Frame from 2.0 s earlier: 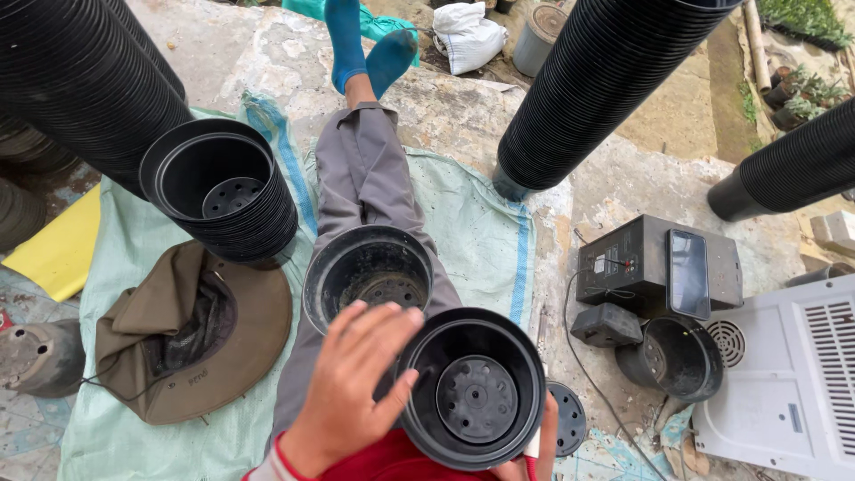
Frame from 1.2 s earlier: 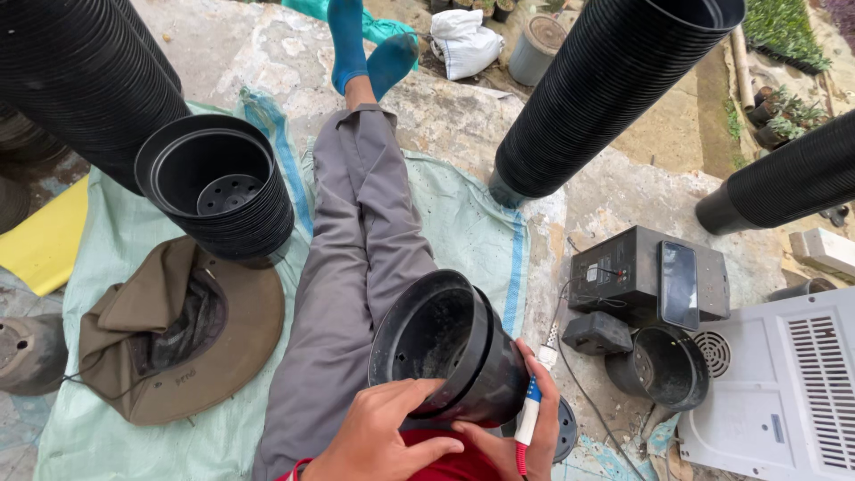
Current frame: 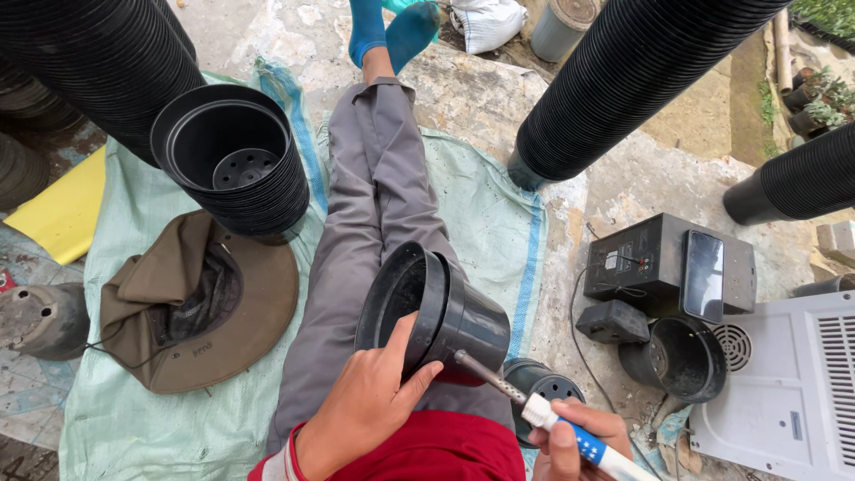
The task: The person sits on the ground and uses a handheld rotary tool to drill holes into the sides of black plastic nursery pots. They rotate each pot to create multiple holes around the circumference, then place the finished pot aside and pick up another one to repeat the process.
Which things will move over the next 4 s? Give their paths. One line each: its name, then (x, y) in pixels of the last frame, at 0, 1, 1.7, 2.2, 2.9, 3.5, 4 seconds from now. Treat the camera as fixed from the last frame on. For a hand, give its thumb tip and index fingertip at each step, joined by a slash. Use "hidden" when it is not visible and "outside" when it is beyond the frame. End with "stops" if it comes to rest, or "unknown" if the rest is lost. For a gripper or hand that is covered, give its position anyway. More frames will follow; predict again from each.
dusty grey-black plastic pot: (403, 310) (411, 315) (391, 315) (394, 310) (402, 319) (401, 325) (432, 322)
shiny black nursery pot: (470, 330) (484, 333) (441, 357) (447, 354) (460, 368) (459, 370) (495, 365)
blue and white soldering iron tool: (568, 430) (571, 435) (507, 356) (577, 384) (576, 411) (566, 406) (615, 358)
left hand: (437, 362)/(422, 312) (449, 384)/(434, 328) (408, 370)/(406, 301) (413, 374)/(411, 310) (424, 393)/(428, 344) (431, 401)/(435, 352) (439, 412)/(441, 363)
right hand: (568, 422)/(570, 412) (574, 418)/(576, 412) (453, 391)/(505, 329) (578, 391)/(574, 365) (607, 404)/(581, 401) (578, 394)/(564, 392) (613, 362)/(607, 343)

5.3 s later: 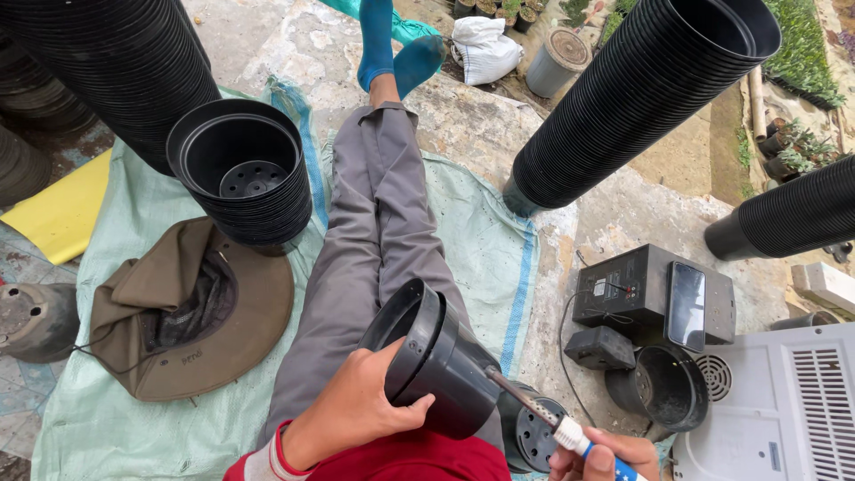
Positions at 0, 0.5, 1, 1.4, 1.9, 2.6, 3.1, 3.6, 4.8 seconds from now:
dusty grey-black plastic pot: (405, 338) (404, 341) (403, 348) (404, 349) (205, 225) (296, 205) (407, 304) (447, 345) (401, 340)
shiny black nursery pot: (457, 381) (462, 382) (464, 388) (466, 385) (304, 186) (244, 157) stops
shiny black nursery pot: (532, 428) (532, 428) (532, 428) (532, 428) (532, 428) (532, 428) (611, 443) (599, 404) (480, 362)
blue and white soldering iron tool: (588, 449) (561, 443) (556, 443) (546, 443) (558, 450) (571, 457) (588, 470) (550, 436) outside
left hand: (429, 401)/(427, 361) (432, 408)/(426, 371) (441, 419)/(436, 381) (440, 420)/(438, 383) (262, 270)/(251, 232) (308, 282)/(296, 270) (374, 346)/(378, 356) (458, 420)/(463, 388) (420, 377)/(414, 388)
right hand: (604, 443)/(599, 435) (566, 424)/(562, 427) (544, 420)/(551, 420) (544, 428)/(547, 428) unknown

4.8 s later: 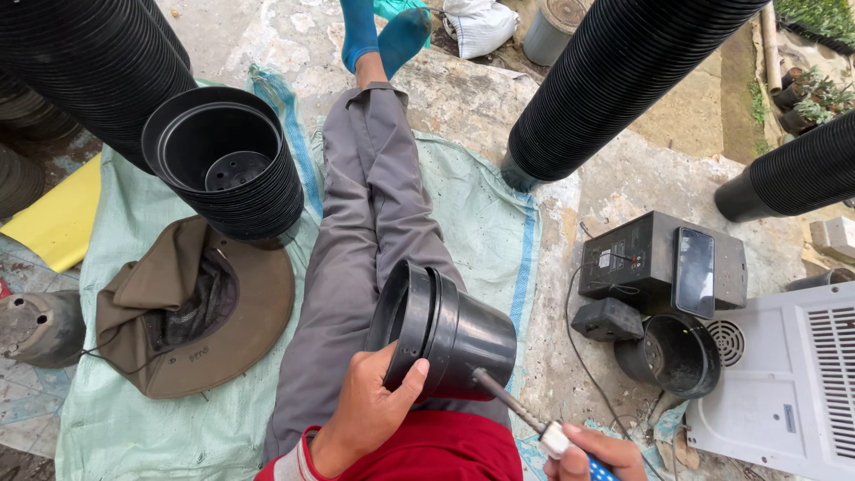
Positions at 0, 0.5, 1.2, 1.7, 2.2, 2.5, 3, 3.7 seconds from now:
dusty grey-black plastic pot: (402, 325) (405, 324) (405, 323) (408, 333) (425, 325) (423, 348) (399, 317) (390, 327)
shiny black nursery pot: (470, 345) (470, 341) (470, 343) (475, 349) (493, 356) (503, 363) (469, 341) (458, 347)
blue and white soldering iron tool: (577, 456) (558, 443) (540, 444) (536, 433) (569, 355) (553, 357) (533, 384) (548, 393)
left hand: (423, 360)/(418, 371) (432, 366)/(431, 365) (433, 365)/(432, 365) (438, 396)/(446, 369) (436, 394)/(445, 373) (438, 423)/(455, 371) (424, 350)/(434, 338) (426, 366)/(421, 367)
right hand: (571, 438)/(579, 430) (546, 423)/(555, 425) (527, 419)/(541, 424) (514, 411)/(531, 420) (553, 356)/(562, 324) (498, 387)/(544, 323) (464, 401)/(526, 352) (524, 392)/(539, 361)

